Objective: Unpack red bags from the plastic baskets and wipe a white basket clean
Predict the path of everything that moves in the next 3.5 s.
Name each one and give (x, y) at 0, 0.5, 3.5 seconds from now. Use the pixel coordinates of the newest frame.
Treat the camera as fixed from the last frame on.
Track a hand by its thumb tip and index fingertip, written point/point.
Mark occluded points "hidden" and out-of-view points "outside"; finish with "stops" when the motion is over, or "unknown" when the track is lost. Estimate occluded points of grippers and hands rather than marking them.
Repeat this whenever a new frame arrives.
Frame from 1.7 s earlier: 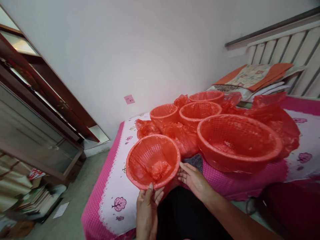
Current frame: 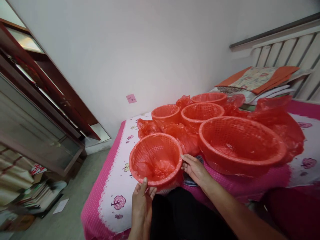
plastic basket lined with a red bag: (157, 163) (156, 164) (171, 180)
left hand: (148, 177)/(144, 184) (141, 174)/(139, 177) (148, 194)/(149, 189)
right hand: (181, 154)/(183, 157) (175, 170)/(175, 170) (150, 179)/(152, 177)

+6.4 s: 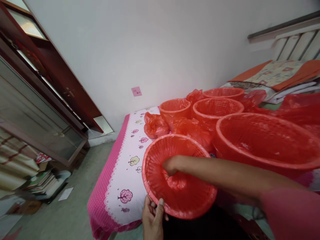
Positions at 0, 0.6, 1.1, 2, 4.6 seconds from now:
plastic basket lined with a red bag: (178, 176) (173, 162) (171, 162) (172, 162) (166, 167)
left hand: (162, 197)/(161, 196) (160, 175)/(154, 181) (172, 187)/(168, 186) (160, 177)/(156, 176) (172, 217)/(170, 202)
right hand: (163, 174)/(164, 171) (185, 189)/(178, 183) (180, 189)/(171, 182) (200, 156)/(202, 159) (192, 171)/(186, 169)

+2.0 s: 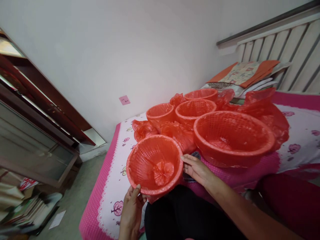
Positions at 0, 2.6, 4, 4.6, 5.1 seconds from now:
plastic basket lined with a red bag: (155, 167) (150, 172) (146, 150) (147, 148) (147, 147)
left hand: (143, 183)/(142, 183) (167, 221)/(165, 205) (164, 207)/(161, 192) (140, 210)/(125, 192) (135, 210)/(120, 194)
right hand: (180, 157)/(183, 159) (171, 172)/(168, 171) (158, 150)/(161, 151) stops

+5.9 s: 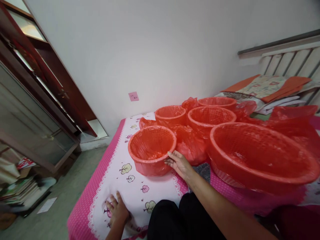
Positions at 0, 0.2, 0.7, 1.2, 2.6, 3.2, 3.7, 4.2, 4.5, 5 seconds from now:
plastic basket lined with a red bag: (153, 149) (152, 151) (148, 151) (147, 154) (153, 149) (156, 148) (158, 148) (157, 149) (160, 155) (163, 153)
left hand: (127, 211)/(117, 193) (126, 211)/(117, 193) (126, 211)/(118, 193) (126, 211)/(119, 193) (132, 190)/(132, 187) (146, 163)/(144, 165) (149, 159)/(146, 161) (144, 161)/(141, 164) (140, 162)/(137, 171) (167, 169)/(156, 157)
right hand: (168, 152)/(169, 155) (167, 153)/(170, 155) (165, 153)/(169, 154) (164, 152)/(168, 152) (167, 154)/(169, 158) (167, 154)/(166, 157) (167, 153)/(167, 154) (172, 154)/(172, 160) (184, 157)/(182, 165) (188, 155)/(184, 160)

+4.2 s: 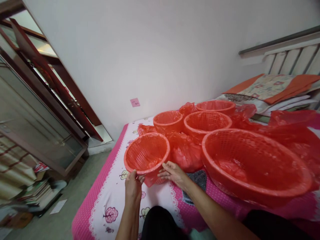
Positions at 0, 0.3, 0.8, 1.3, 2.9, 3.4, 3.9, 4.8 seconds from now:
plastic basket lined with a red bag: (149, 158) (151, 164) (153, 163) (152, 164) (151, 181) (147, 173) (154, 175) (158, 182)
left hand: (138, 169)/(135, 172) (133, 170)/(131, 179) (156, 178)/(146, 167) (166, 173)/(165, 176) (132, 178)/(129, 192) (141, 180)/(143, 186) (170, 194)/(168, 193) (134, 206)/(131, 208)
right hand: (163, 163)/(165, 168) (175, 166)/(175, 173) (180, 164)/(177, 168) (180, 166)/(176, 164) (179, 168)/(174, 164) (176, 175)/(172, 175) (188, 161)/(181, 159) (182, 167)/(186, 172)

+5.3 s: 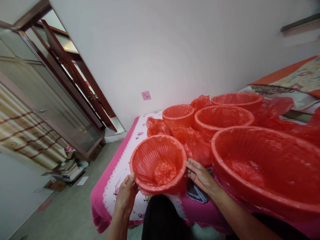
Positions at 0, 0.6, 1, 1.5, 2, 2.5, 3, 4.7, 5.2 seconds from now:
plastic basket lined with a red bag: (159, 165) (159, 165) (158, 163) (158, 165) (160, 164) (159, 164) (160, 166) hidden (144, 154)
left hand: (138, 173)/(137, 176) (144, 182)/(141, 185) (154, 185)/(158, 188) (146, 178)/(144, 177) (141, 178)/(143, 179) (149, 181)/(147, 179) (147, 182)/(145, 181) unknown
right hand: (184, 162)/(186, 166) (183, 164)/(182, 166) (183, 164)/(182, 168) (183, 161)/(181, 171) (184, 162)/(185, 164) (183, 163)/(181, 166) (186, 160)/(187, 163) (169, 202)/(168, 199) (183, 195)/(181, 191)

